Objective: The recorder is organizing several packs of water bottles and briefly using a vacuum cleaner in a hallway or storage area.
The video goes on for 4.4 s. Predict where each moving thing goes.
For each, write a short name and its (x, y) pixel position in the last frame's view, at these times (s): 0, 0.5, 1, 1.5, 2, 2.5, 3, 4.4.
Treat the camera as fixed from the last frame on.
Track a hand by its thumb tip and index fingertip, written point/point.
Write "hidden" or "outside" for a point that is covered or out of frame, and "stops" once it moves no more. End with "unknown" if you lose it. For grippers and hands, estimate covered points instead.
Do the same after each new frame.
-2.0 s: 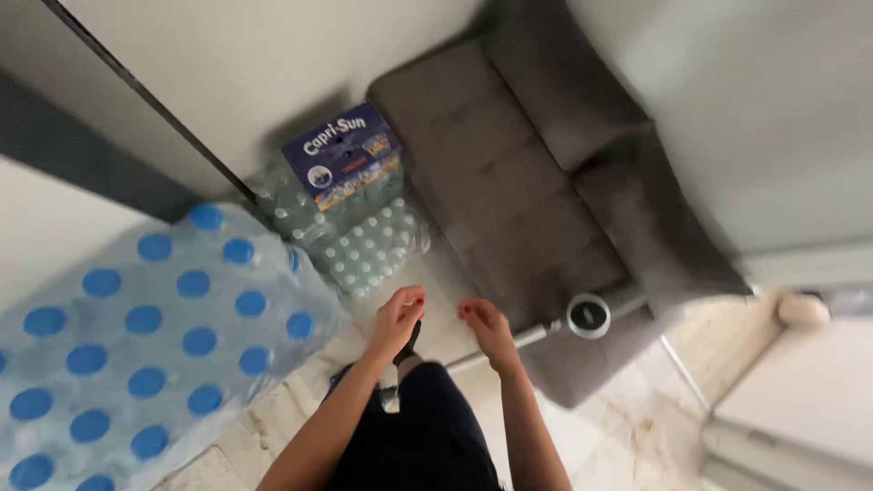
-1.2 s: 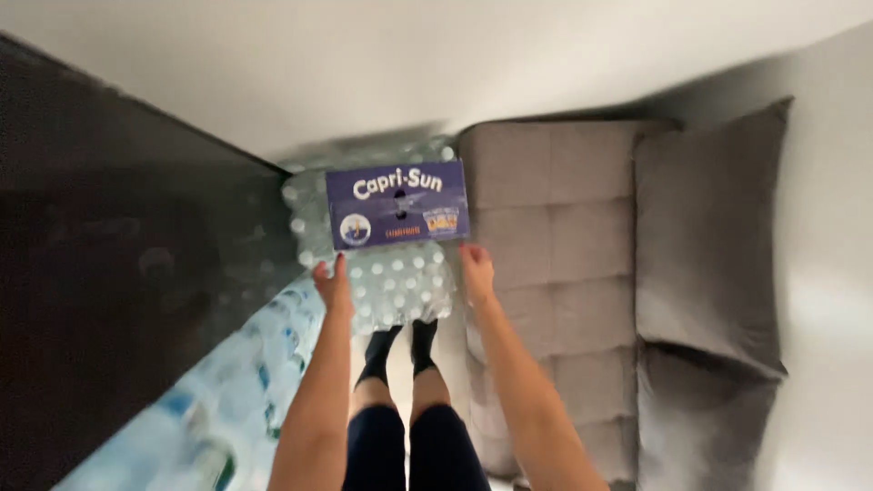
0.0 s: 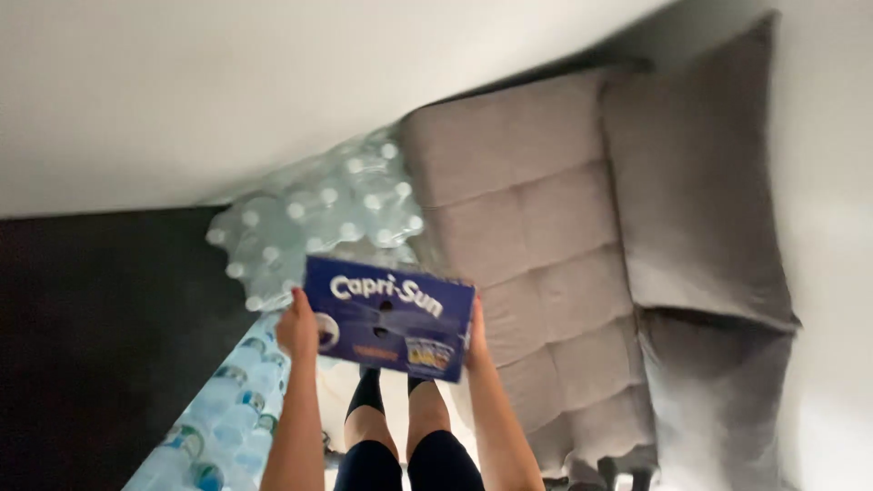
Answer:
purple Capri-Sun box: (387, 318) (561, 316) (587, 312) (590, 304) stops
small pack of white-capped water bottles: (322, 214) (322, 214) (322, 214) (322, 214) (322, 214) (348, 212) (355, 228) (384, 272)
left hand: (292, 285)/(302, 304) (566, 245)/(538, 256) (575, 272)/(562, 248) (407, 286)/(409, 285) (343, 232)/(355, 232) (348, 223)/(358, 229) (360, 253)/(365, 256) (392, 338)/(398, 328)
right hand: (478, 297)/(444, 293) (591, 348)/(573, 332) (605, 385)/(589, 378) (474, 273)/(474, 274) (390, 252)/(389, 215) (384, 253)/(385, 213) (386, 245)/(390, 202) (360, 298)/(379, 304)

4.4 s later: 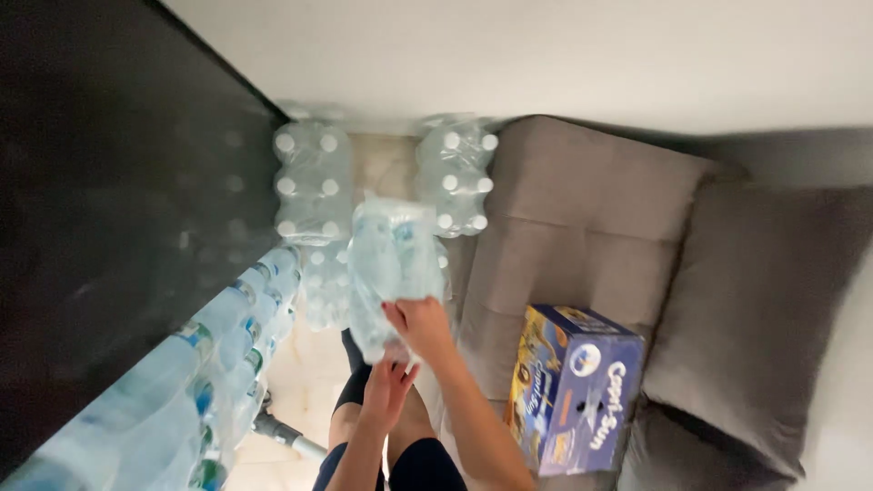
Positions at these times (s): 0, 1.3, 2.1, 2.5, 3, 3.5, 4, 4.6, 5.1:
small pack of white-capped water bottles: (396, 273) outside outside (388, 408) stops
six-pack of white-capped water bottles: (457, 177) (457, 177) (457, 177) (457, 177) (457, 177) (441, 209) (432, 225) (398, 302) (378, 424)
left hand: (384, 354)/(395, 345) outside outside/(444, 485) outside/(449, 483) (431, 335)/(428, 332) (496, 213)/(505, 181) (487, 213)/(488, 182) (411, 324)/(388, 306) (406, 452)/(389, 424)
right hand: (385, 307)/(400, 322) outside outside outside (445, 392)/(442, 385) (479, 250)/(467, 247) (473, 262)/(457, 269) (480, 365)/(474, 376) outside

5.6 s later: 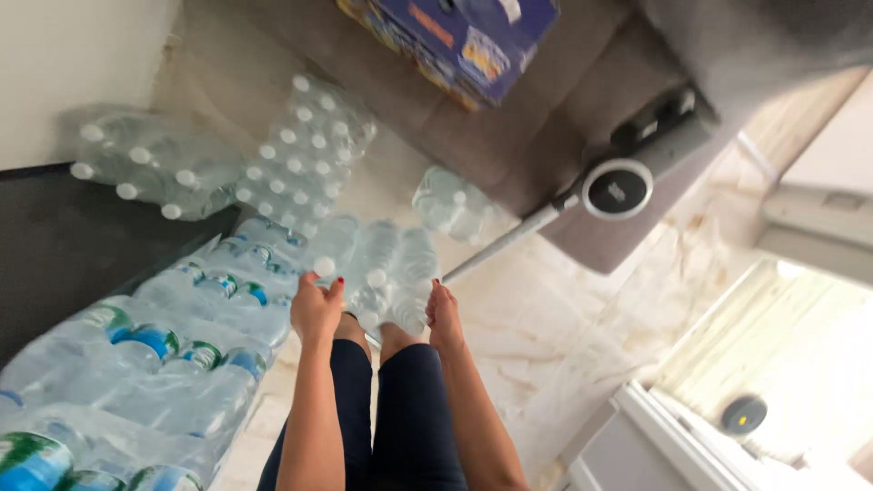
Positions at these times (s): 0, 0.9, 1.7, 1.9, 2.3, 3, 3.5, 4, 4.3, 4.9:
six-pack of white-capped water bottles: (372, 276) (437, 271) (365, 244) stops
six-pack of white-capped water bottles: (153, 164) (153, 164) (153, 164) (153, 164) (177, 175) (195, 177) (262, 192) (392, 276) (420, 343) (453, 448)
left hand: (341, 281)/(317, 276) (431, 275)/(414, 263) (180, 187)/(170, 183) (120, 178)/(104, 174) (94, 123)/(55, 114) (93, 110)/(97, 136) (155, 175)/(168, 195) (335, 309)/(338, 321) (353, 429)/(358, 441) outside
right hand: (436, 280)/(438, 298) (482, 297)/(482, 300) (249, 238)/(245, 235) (204, 218)/(201, 220) (174, 188)/(196, 199) (206, 170)/(201, 195) (317, 220)/(314, 219) (467, 316)/(461, 324) (497, 385)/(494, 393) outside

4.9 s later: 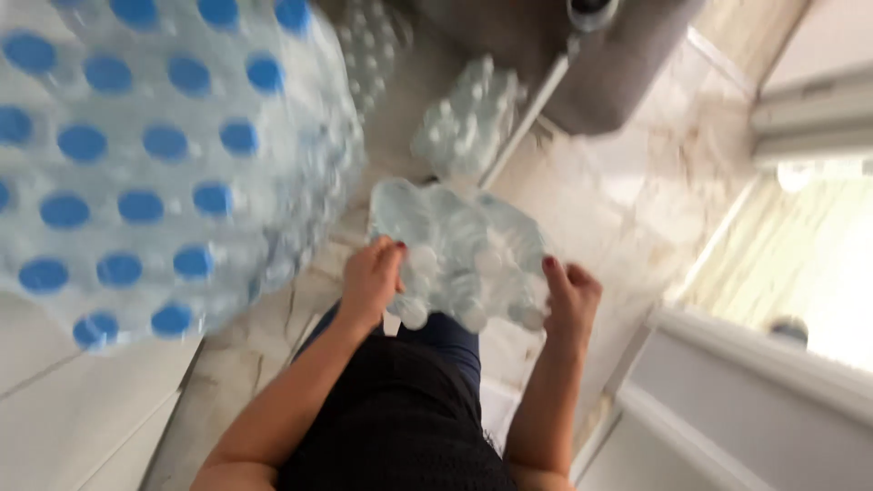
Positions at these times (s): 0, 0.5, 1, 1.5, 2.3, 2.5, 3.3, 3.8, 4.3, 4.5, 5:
six-pack of white-capped water bottles: (460, 259) (441, 333) (335, 364) (295, 330) (223, 294) stops
gray cordless stick vacuum: (589, 14) (589, 14) (589, 14) (589, 14) (589, 14) (589, 14) (589, 14) (589, 14) outside outside (386, 133)
left hand: (399, 248)/(399, 264) (376, 334)/(376, 355) (270, 397)/(281, 396) (256, 365)/(262, 367) (272, 381)/(279, 368) (309, 362)/(315, 350) (460, 132)/(456, 125) (487, 6)/(489, 12) (524, 22)/(523, 22) (511, 46)/(510, 48) (378, 175)/(382, 145)
right hand: (551, 259)/(558, 288) (524, 336)/(525, 356) (376, 347)/(389, 357) (313, 317)/(323, 318) (347, 346)/(340, 332) (403, 332)/(396, 317) (578, 85)/(575, 75) outside outside outside (484, 109)/(464, 77)

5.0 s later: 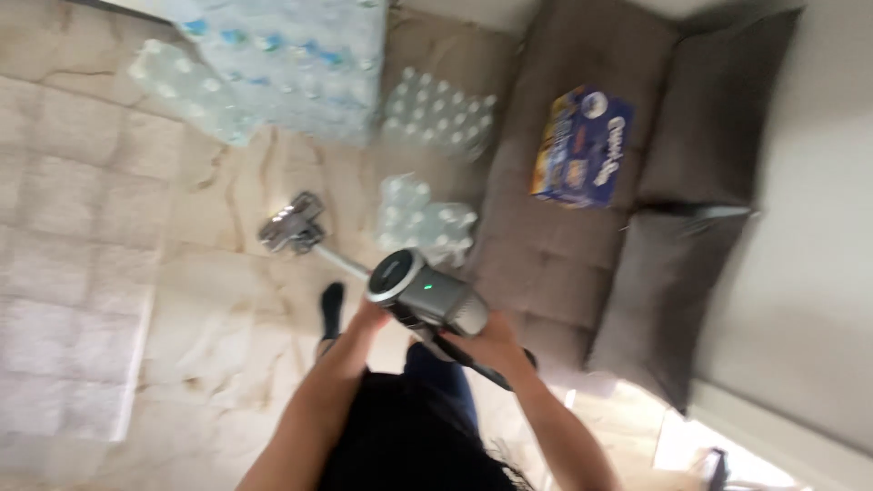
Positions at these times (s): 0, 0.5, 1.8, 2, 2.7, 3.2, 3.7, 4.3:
gray cordless stick vacuum: (416, 289) (450, 285) outside outside outside outside outside (605, 5)
left hand: (374, 270)/(397, 267) (405, 221)/(415, 230) outside outside outside outside/(605, 12) (591, 17)/(587, 42) (571, 43)/(540, 56)
right hand: (445, 339)/(459, 319) (469, 363)/(504, 342) outside outside outside outside (615, 37)/(617, 46) (599, 27)/(601, 41)

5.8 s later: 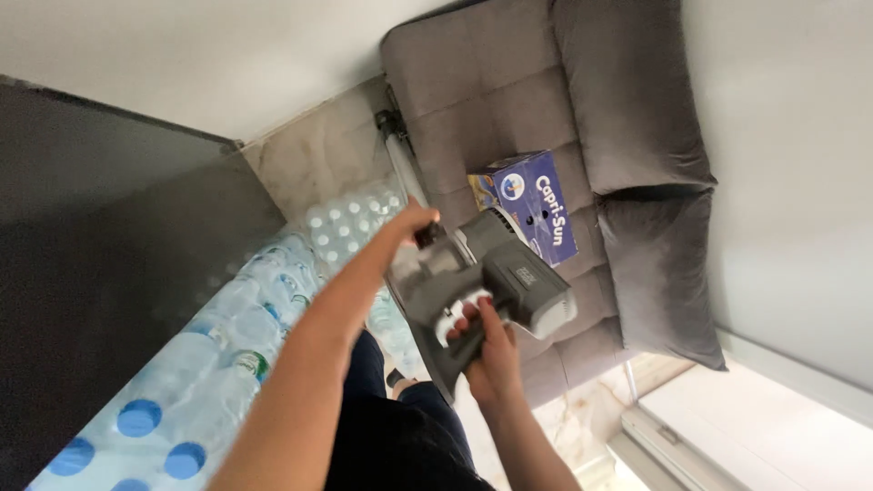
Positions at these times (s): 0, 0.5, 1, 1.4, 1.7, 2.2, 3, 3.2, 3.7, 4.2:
gray cordless stick vacuum: (491, 270) (483, 266) (414, 296) (395, 295) (436, 304) (483, 294) (492, 317) (493, 324) (470, 291) (439, 267)
left hand: (439, 223)/(428, 218) (430, 238)/(423, 239) (431, 237)/(444, 245) (424, 234)/(448, 243) (424, 231)/(453, 241) (462, 241)/(488, 259) (468, 244)/(459, 253) (457, 245)/(444, 249) (428, 240)/(434, 246) (434, 239)/(449, 245)
right hand: (486, 314)/(481, 312) (477, 320)/(477, 312) (478, 331)/(453, 294) (449, 308)/(437, 294) (483, 335)/(476, 314) (524, 353)/(534, 314) (469, 359)/(472, 360) (464, 359)/(471, 356) (459, 363)/(465, 352) (463, 345)/(466, 331)

